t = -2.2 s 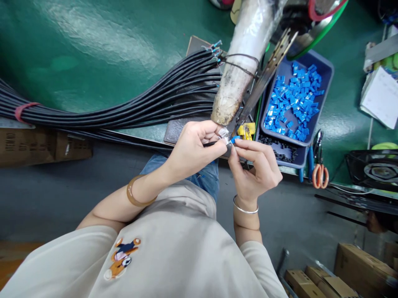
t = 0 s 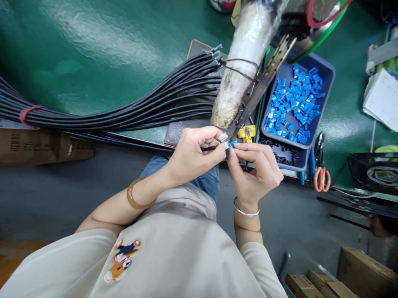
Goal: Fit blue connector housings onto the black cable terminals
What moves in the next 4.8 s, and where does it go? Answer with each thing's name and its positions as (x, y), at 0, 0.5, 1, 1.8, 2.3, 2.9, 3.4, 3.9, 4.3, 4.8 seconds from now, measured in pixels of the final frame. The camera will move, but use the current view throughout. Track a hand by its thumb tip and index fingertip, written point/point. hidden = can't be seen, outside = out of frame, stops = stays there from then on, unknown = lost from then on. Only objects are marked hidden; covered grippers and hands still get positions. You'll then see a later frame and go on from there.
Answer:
black cable: (124, 141) (125, 141) (127, 140) (128, 141) (128, 142) (127, 141) (124, 143) (113, 147) stops
blue connector housing: (233, 144) (232, 145) (233, 143) (230, 148) (231, 147) (232, 145) (240, 159) (237, 157) (234, 155) (232, 150)
thin solder wire: hidden (245, 135) hidden hidden hidden (244, 168) hidden hidden hidden hidden
left hand: (225, 149)/(224, 151) (224, 148)/(220, 152) (225, 146)/(224, 152) (224, 153)/(223, 155) (224, 151)/(224, 155) (225, 147)/(223, 151) (223, 159)/(218, 161) (220, 166)/(216, 167) (221, 162)/(217, 169) (220, 158)/(215, 167)
right hand: (231, 150)/(233, 154) (232, 151)/(232, 155) (233, 151)/(234, 155) (233, 153)/(234, 154) (230, 154)/(231, 158) (230, 153)/(231, 158) (259, 154)/(262, 157) (233, 156)/(231, 151) (238, 162)/(236, 151) (230, 168)/(227, 170)

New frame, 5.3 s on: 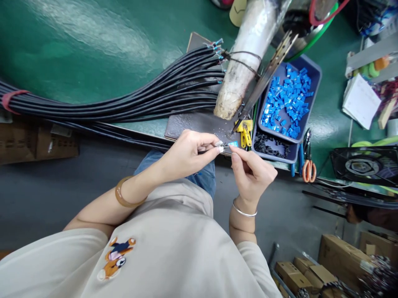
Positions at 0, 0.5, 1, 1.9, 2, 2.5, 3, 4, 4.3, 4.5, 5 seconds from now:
black cable: (119, 137) (119, 137) (119, 137) (119, 138) (119, 138) (118, 138) (124, 137) (129, 131) (126, 129) stops
blue connector housing: (233, 145) (232, 143) (231, 144) (233, 146) (233, 147) (233, 147) (232, 138) stops
left hand: (222, 150)/(220, 156) (221, 150)/(219, 156) (220, 152)/(217, 158) (220, 155)/(217, 161) (220, 153)/(218, 158) (223, 152)/(222, 156) (224, 140)/(221, 147) (226, 136)/(226, 142) (226, 139)/(220, 146) (228, 140)/(222, 147) (227, 137)/(223, 144)
right hand: (233, 155)/(229, 147) (233, 156)/(230, 146) (233, 155)/(229, 143) (226, 156)/(227, 145) (226, 154)/(226, 150) (271, 159)/(265, 158) (233, 151)/(234, 152) (234, 147)/(234, 146) (234, 149)/(234, 150) (233, 149)/(234, 149) (232, 147)/(233, 148)

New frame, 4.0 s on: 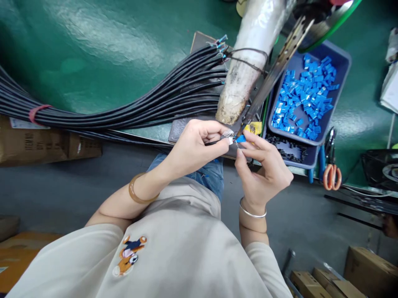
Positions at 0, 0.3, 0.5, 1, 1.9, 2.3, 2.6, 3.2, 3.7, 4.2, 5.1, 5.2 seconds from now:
black cable: (131, 139) (129, 137) (126, 139) (128, 139) (124, 141) (128, 139) (131, 138) (128, 140) (123, 143) (131, 142) stops
blue connector housing: (241, 139) (238, 141) (239, 142) (238, 140) (236, 143) (237, 141) (239, 140) (238, 145) (240, 149) (240, 144) stops
left hand: (230, 141)/(230, 148) (230, 144)/(224, 151) (232, 146)/(226, 152) (231, 142)/(226, 150) (231, 149)/(228, 155) (232, 145)/(227, 153) (233, 145)/(227, 151) (230, 148)/(227, 153) (229, 155)/(231, 159) (232, 146)/(227, 154) stops
right hand: (239, 152)/(239, 152) (239, 155)/(239, 157) (238, 154)/(238, 156) (237, 152)/(238, 154) (236, 155)/(237, 157) (237, 153)/(237, 154) (238, 150)/(237, 151) (239, 155)/(240, 157) (234, 158)/(234, 157) (241, 155)/(243, 156) (238, 157)/(241, 163) (240, 158)/(242, 162)

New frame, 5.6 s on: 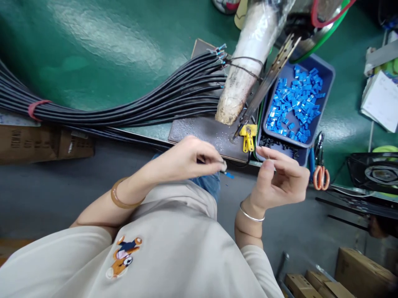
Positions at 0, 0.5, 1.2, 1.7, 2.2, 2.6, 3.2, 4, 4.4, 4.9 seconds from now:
black cable: (126, 139) (122, 135) (118, 136) (117, 138) (112, 139) (111, 137) (112, 137) (116, 137) stops
blue connector housing: (229, 175) (225, 172) (221, 168) (218, 167) (215, 166) hidden hidden hidden hidden hidden
thin solder wire: (260, 149) (300, 141) (296, 81) (296, 81) (279, 110) (268, 130) (286, 90) hidden hidden hidden
left hand: (223, 169)/(222, 170) (203, 121)/(201, 116) (221, 174)/(225, 170) (226, 158)/(218, 158) (229, 153)/(219, 152) (224, 170)/(221, 168) (215, 178)/(216, 182) (223, 151)/(216, 150) (225, 154)/(216, 150) (224, 150)/(215, 147)
right hand: (263, 161)/(262, 157) (316, 194)/(293, 180) (282, 147)/(278, 145) (285, 150)/(284, 150) (256, 160)/(256, 157) (278, 160)/(271, 161) (287, 150)/(285, 150) (225, 155)/(223, 150) (226, 154)/(225, 155) (224, 154)/(222, 157)

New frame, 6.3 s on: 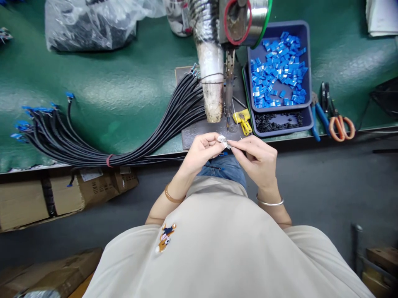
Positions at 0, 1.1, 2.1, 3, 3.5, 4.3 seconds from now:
left hand: (232, 144)/(225, 147) (233, 154)/(221, 157) (232, 146)/(225, 152) (234, 148)/(224, 152) (233, 147)/(227, 152) (229, 147)/(230, 150)
right hand: (234, 149)/(227, 141) (231, 153)/(229, 153) (237, 147)/(231, 144) (236, 150)/(230, 146) (240, 146)/(236, 143) (234, 143)/(233, 145)

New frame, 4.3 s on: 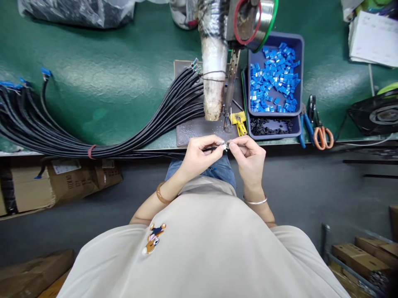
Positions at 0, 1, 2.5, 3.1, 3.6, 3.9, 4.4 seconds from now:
black cable: (136, 156) (132, 156) (133, 159) (132, 157) (130, 157) stops
blue connector housing: hidden hidden hidden (230, 139) (232, 139) (222, 145) (244, 135)
left hand: (224, 147)/(225, 150) (223, 153)/(222, 155) (225, 146)/(218, 149) (226, 141)/(219, 144) (222, 141)/(218, 141) (220, 141)/(219, 140) (221, 142)/(216, 145)
right hand: (230, 143)/(229, 145) (228, 150)/(231, 152) (277, 101)/(280, 101) (235, 145)/(233, 146) (239, 143)/(239, 146) (227, 152)/(225, 154) (248, 144)/(249, 145)

